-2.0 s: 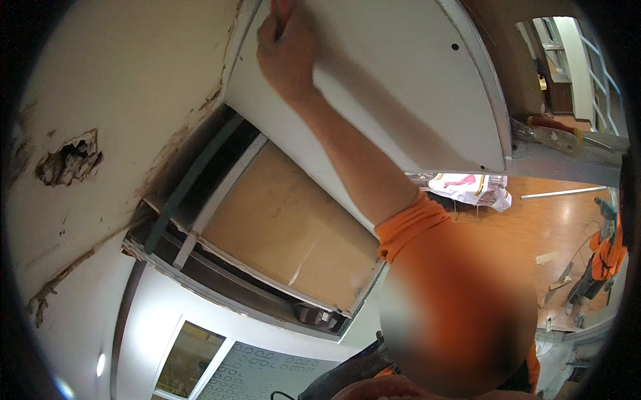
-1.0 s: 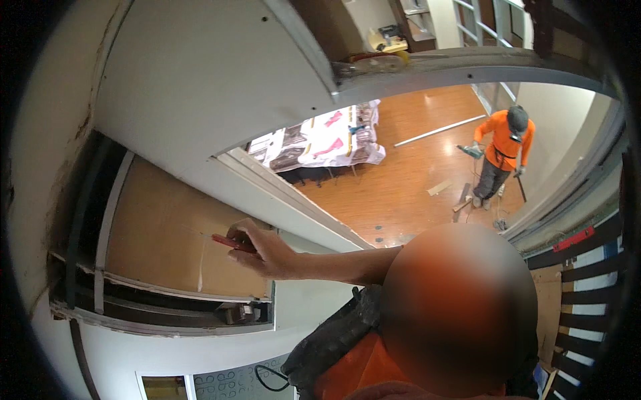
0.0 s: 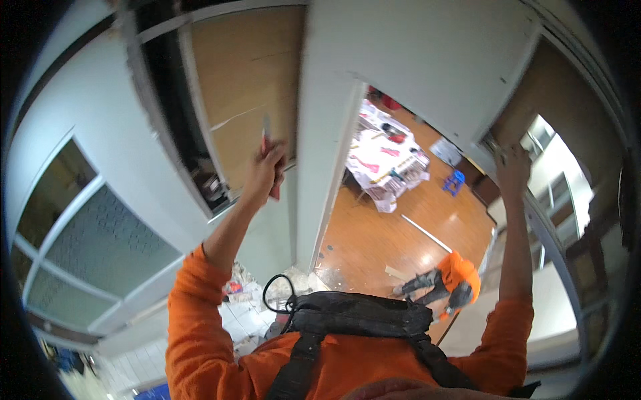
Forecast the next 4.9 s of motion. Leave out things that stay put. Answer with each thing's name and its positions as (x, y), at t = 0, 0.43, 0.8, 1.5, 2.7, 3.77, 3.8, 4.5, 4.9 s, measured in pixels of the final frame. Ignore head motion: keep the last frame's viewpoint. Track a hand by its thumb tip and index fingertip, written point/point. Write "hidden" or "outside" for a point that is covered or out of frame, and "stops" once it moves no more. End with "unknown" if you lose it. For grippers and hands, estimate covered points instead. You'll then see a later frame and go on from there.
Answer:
red utility knife: (267, 152) (219, 61) (167, 15) (173, 23) (162, 25) (165, 22) (159, 24) stops
plaster-stained putty knife: (498, 152) (518, 150) (534, 102) hidden (513, 32) (456, 13) (458, 19) outside (374, 131)
left hand: (280, 146)/(286, 146) (222, 60)/(217, 62) (180, 15)/(170, 18) (175, 21)/(169, 20) (168, 23)/(158, 19) (169, 23)/(160, 21) (167, 24)/(157, 22) (162, 29)/(154, 24) (162, 23)/(153, 26)
right hand: (499, 152)/(507, 145) (522, 173)/(527, 174) (545, 139)/(554, 128) outside (499, 29)/(501, 32) (462, 20)/(460, 25) (448, 20)/(445, 26) (324, 5)/(332, 5) (358, 139)/(364, 138)

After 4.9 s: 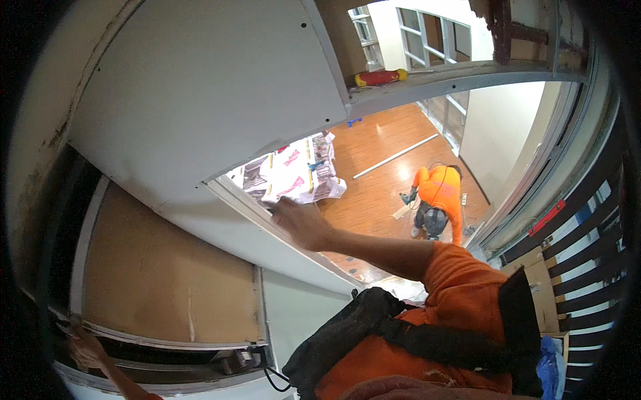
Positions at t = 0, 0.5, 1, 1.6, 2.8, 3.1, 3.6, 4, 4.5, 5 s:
red utility knife: (70, 324) (74, 323) (75, 319) (194, 160) (129, 86) (130, 82) (128, 85) (149, 63) (140, 130) (128, 82)
plaster-stained putty knife: (275, 208) (357, 61) hidden hidden hidden hidden hidden hidden hidden hidden
left hand: (71, 321)/(70, 327) (73, 318)/(70, 318) (80, 316)/(68, 318) (176, 191)/(174, 162) (64, 310)/(69, 318) (64, 311)/(70, 319) (65, 304)/(71, 316) (67, 305)/(73, 316) (61, 311)/(71, 325) (63, 302)/(72, 316)
right hand: (274, 225)/(276, 215) (366, 65)/(363, 55) (357, 73)/(353, 60) (217, 180)/(207, 168) (103, 83)/(110, 93) (103, 81)/(109, 86) (99, 81)/(106, 86) (123, 56)/(133, 65) (116, 118)/(123, 125) (103, 72)/(111, 83)

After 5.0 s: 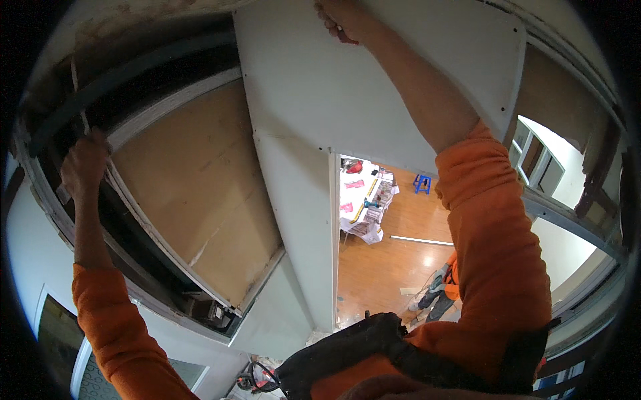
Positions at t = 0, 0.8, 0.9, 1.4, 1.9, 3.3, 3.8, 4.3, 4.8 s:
red utility knife: (334, 22) (474, 65) (425, 63) (334, 21) (346, 18) (343, 18) (345, 13) (444, 36) (428, 271)
left hand: (94, 131)/(88, 151) (95, 132)/(87, 148) (90, 138)/(85, 156) (91, 134)/(86, 154) (90, 135)/(85, 154) (91, 135)/(87, 155) (92, 133)/(85, 152) (95, 134)/(87, 153) (130, 171)/(112, 158)
right hand: outside/(320, 9) (461, 33)/(459, 44) (402, 29)/(405, 45) (310, 3)/(318, 16) outside/(341, 15) (325, 5)/(334, 20) outside/(331, 8) (436, 5)/(430, 13) (426, 279)/(427, 270)

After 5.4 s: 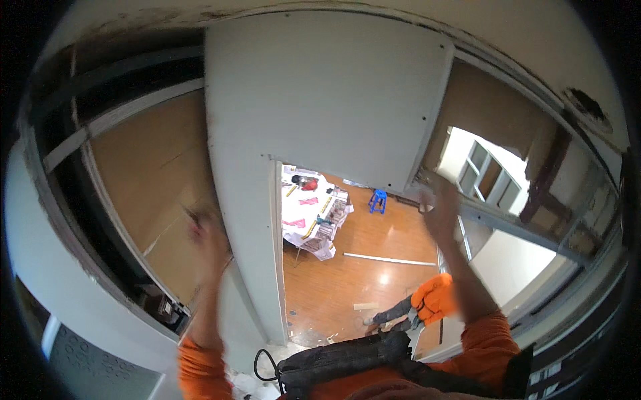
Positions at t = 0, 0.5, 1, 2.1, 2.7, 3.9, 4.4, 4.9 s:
red utility knife: (199, 224) (80, 128) (79, 128) (79, 128) (76, 130) (78, 124) stops
plaster-stained putty knife: (425, 186) (438, 177) (343, 96) (282, 38) (267, 39) (287, 64) (305, 59) (324, 54)
left hand: (205, 217)/(212, 220) (88, 124)/(84, 127) (83, 115)/(75, 127) (84, 117)/(76, 132) (82, 120)/(74, 134) (81, 120)/(75, 125) (82, 118)/(76, 123) (87, 117)/(80, 122)
right hand: (422, 195)/(429, 177) (443, 179)/(445, 174) (347, 116)/(346, 108) (279, 44)/(289, 36) (264, 37)/(253, 44) (297, 78)/(299, 70) (343, 8)/(346, 4) (324, 64)/(328, 56)

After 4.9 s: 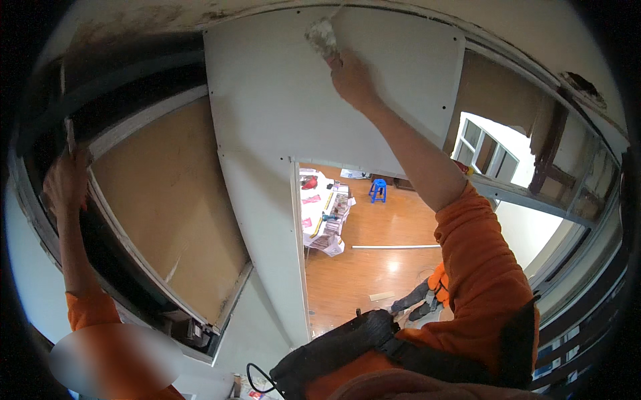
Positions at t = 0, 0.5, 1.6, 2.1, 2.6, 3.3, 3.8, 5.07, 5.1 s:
red utility knife: (73, 155) (71, 158) (74, 158) (69, 160) (61, 170) (60, 171) (67, 166) stops
plaster-stained putty knife: (330, 52) hidden (373, 35) (355, 50) (327, 40) (323, 35) (328, 26) (352, 38) (352, 38)
left hand: (78, 148)/(71, 154) (74, 152)/(67, 155) (77, 150)/(70, 161) (73, 153)/(65, 166) (66, 159)/(58, 177) (67, 161)/(61, 180) (71, 157)/(64, 169) stops
right hand: (333, 61)/(335, 53) (388, 11)/(391, 7) (372, 52)/(369, 44) (350, 52)/(351, 54) (329, 29)/(341, 22) (324, 38)/(328, 24) (324, 17)/(337, 7) (347, 25)/(344, 32) (347, 25)/(344, 31)

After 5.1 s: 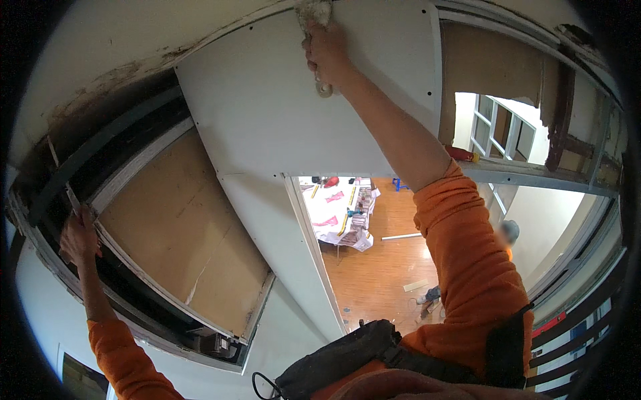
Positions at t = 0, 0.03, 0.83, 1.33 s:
plaster-stained putty knife: (317, 38) (318, 38) (306, 38) (287, 37)
right hand: (309, 26)/(308, 33) (308, 26)/(308, 32) (302, 28)/(301, 16) (290, 48)/(299, 35)

